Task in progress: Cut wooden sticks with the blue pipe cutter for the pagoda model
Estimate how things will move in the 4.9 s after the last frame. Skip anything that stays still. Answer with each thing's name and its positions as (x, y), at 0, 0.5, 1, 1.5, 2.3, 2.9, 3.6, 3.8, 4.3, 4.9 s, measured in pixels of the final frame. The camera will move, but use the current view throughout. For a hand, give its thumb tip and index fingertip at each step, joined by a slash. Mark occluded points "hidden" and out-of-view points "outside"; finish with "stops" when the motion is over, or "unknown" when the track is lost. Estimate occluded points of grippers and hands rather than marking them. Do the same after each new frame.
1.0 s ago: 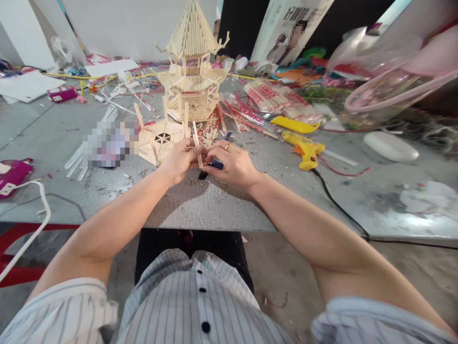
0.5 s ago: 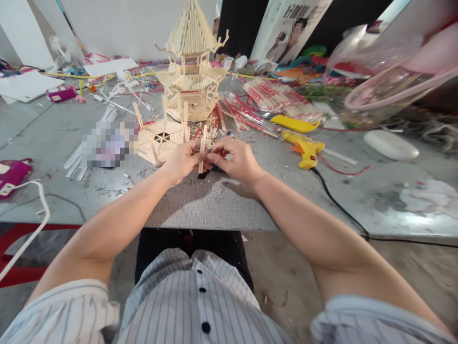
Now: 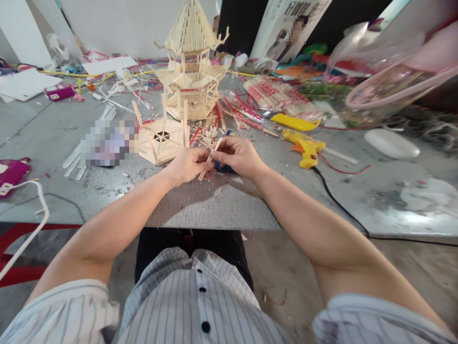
blue pipe cutter: (218, 165) (218, 165) (213, 160) (230, 106) (263, 108) (232, 123) (215, 138) stops
small bunch of wooden sticks: (209, 159) (205, 148) (198, 133) (192, 126) (205, 146) (195, 128) (200, 135) stops
left hand: (215, 165)/(212, 166) (210, 150)/(209, 157) (200, 138)/(198, 147) (192, 132)/(196, 137) (212, 146)/(210, 154) (194, 136)/(195, 143) (200, 141)/(202, 138) (200, 142)/(203, 138) (199, 143)/(204, 139) (201, 143)/(203, 143)
right hand: (206, 157)/(214, 154) (213, 148)/(218, 151) (219, 173)/(225, 162) (233, 124)/(239, 132) (235, 147)/(219, 138) (230, 144)/(231, 126) (221, 155)/(218, 135) (221, 156)/(218, 135) (220, 158)/(220, 136) (220, 157)/(220, 139)

